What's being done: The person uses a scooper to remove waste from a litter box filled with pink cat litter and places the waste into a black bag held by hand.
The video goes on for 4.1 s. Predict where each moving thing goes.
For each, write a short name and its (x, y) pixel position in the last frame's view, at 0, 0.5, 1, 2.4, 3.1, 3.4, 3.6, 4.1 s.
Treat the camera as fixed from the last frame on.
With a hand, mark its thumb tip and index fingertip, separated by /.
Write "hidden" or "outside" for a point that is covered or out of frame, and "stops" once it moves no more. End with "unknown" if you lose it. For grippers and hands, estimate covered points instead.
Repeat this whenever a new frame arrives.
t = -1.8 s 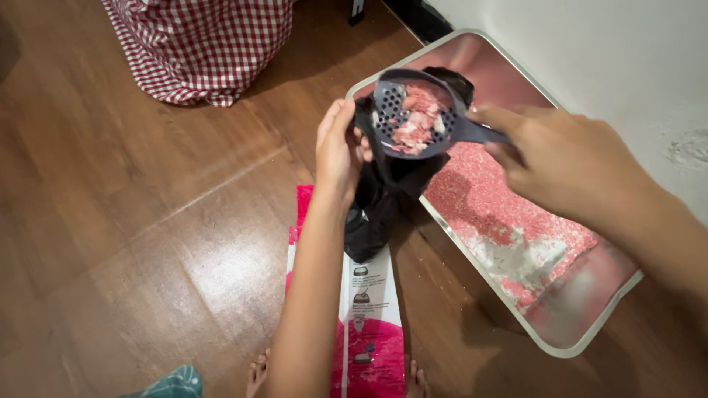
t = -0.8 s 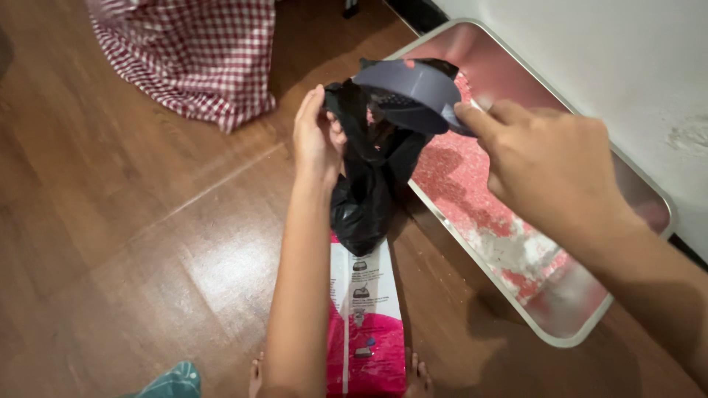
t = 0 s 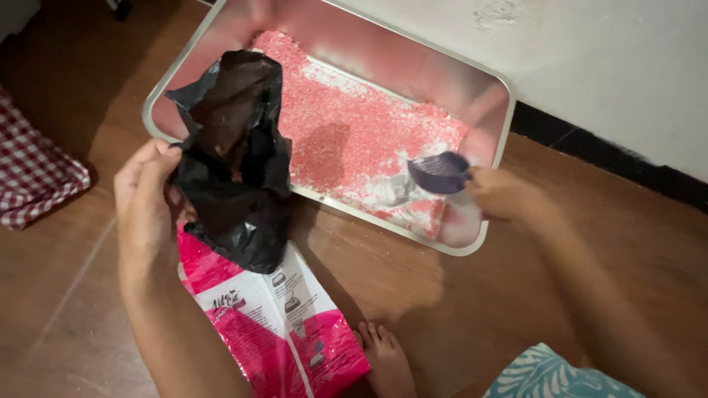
dark purple litter scoop: (442, 172) (458, 117) (431, 89) (451, 119) (452, 114) (428, 104) (416, 102) (446, 111)
left hand: (170, 151)/(179, 170) (177, 141)/(183, 165) (175, 144)/(182, 170) (178, 143)/(186, 170) stops
right hand: (468, 183)/(468, 186) (483, 138)/(489, 131) (457, 104)/(458, 107) (482, 127)/(482, 128) (476, 121)/(480, 120) (458, 113)/(458, 108) (443, 116)/(445, 117) (489, 113)/(494, 112)

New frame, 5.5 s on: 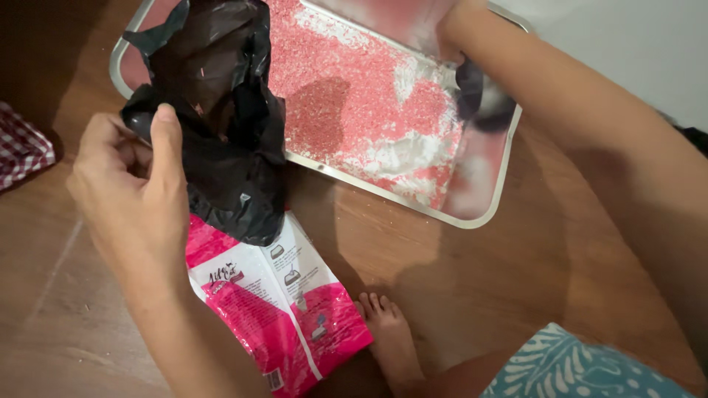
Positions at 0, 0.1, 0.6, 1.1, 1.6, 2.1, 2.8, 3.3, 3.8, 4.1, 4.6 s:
dark purple litter scoop: (469, 86) (457, 84) (469, 133) (439, 163) (436, 163) (433, 162) (440, 157) (440, 157) (447, 145) (443, 119) (436, 83)
black plastic bag: (216, 119) (216, 121) (219, 128) (228, 121) (231, 121) (233, 123) (232, 124) (235, 130) (244, 119) (245, 115) (245, 111)
left hand: (164, 108)/(153, 150) (167, 109)/(150, 161) (153, 97)/(154, 151) (169, 100)/(167, 154) (173, 101)/(169, 153) (181, 106)/(175, 155) (190, 115)/(190, 150) (194, 115)/(194, 147) (200, 114)/(201, 142) (200, 114)/(201, 139) (195, 118)/(192, 142)
right hand: (438, 56)/(455, 53) (439, 53)/(457, 50) (495, 121)/(513, 125) (462, 181)/(467, 175) (445, 195)/(461, 180) (450, 189)/(458, 164) (458, 183)/(465, 161) (461, 177)/(460, 169) (465, 170)/(469, 154) (459, 140)/(463, 126) (433, 108)/(433, 112)

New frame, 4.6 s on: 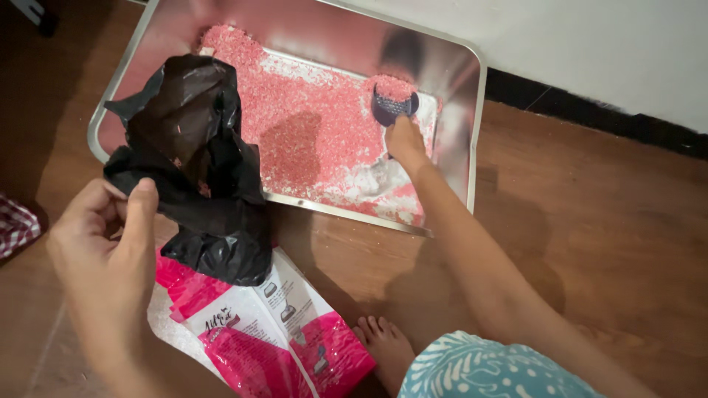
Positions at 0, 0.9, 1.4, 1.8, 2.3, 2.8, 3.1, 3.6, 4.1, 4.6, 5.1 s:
dark purple litter scoop: (395, 105) (410, 86) (402, 101) (385, 120) (369, 122) (331, 124) (326, 123) (330, 86) (74, 190) (103, 172) (367, 169)
black plastic bag: (197, 168) (187, 175) (186, 181) (186, 178) (185, 178) (175, 179) (165, 182) (156, 188) (138, 226) (138, 224) (152, 184)
left hand: (146, 184)/(147, 205) (142, 189)/(142, 221) (133, 188)/(132, 220) (127, 189)/(134, 210) (134, 194)/(146, 205) (123, 200)/(136, 206) (113, 207)/(126, 205) (116, 210)/(133, 211) (58, 214)/(72, 211) (44, 216)/(54, 216) (73, 212)/(79, 218)
right hand: (395, 128)/(396, 132) (400, 131)/(412, 107) (409, 154)/(414, 127) (404, 164)/(400, 143) (395, 161)/(392, 136) (368, 172)/(359, 143) (370, 172)/(360, 141) (402, 133)/(385, 112) (203, 223)/(133, 195) (235, 177)/(172, 154) (416, 213)/(403, 191)

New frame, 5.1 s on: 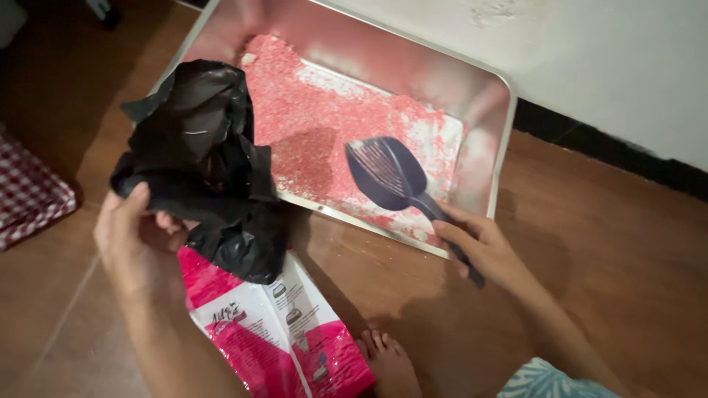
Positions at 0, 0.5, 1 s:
dark purple litter scoop: (396, 180) (431, 187) (399, 140)
right hand: (439, 226)/(428, 205) (448, 200)/(449, 207) (405, 154)/(408, 156)

